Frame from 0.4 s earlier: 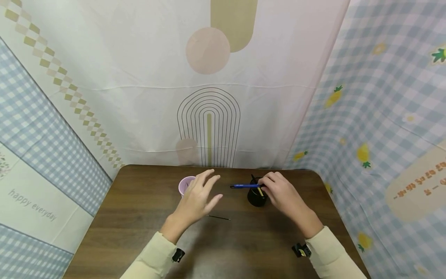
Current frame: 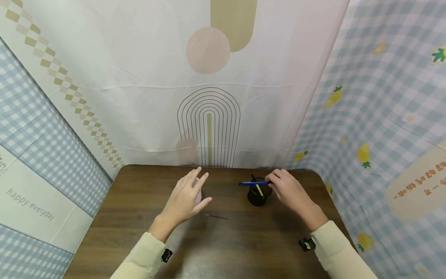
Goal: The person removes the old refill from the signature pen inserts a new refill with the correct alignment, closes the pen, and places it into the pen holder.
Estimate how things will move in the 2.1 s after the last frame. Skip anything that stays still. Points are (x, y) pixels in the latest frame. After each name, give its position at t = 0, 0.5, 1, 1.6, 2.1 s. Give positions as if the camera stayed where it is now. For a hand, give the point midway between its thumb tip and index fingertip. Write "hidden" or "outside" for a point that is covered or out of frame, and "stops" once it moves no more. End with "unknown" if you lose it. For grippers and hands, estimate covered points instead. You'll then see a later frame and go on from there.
blue pen: (256, 183) (266, 182) (271, 182) (265, 187) hidden
left hand: (211, 186) (198, 188) (183, 190) (180, 195) unknown
right hand: (269, 182) (277, 180) (282, 180) (275, 181) unknown

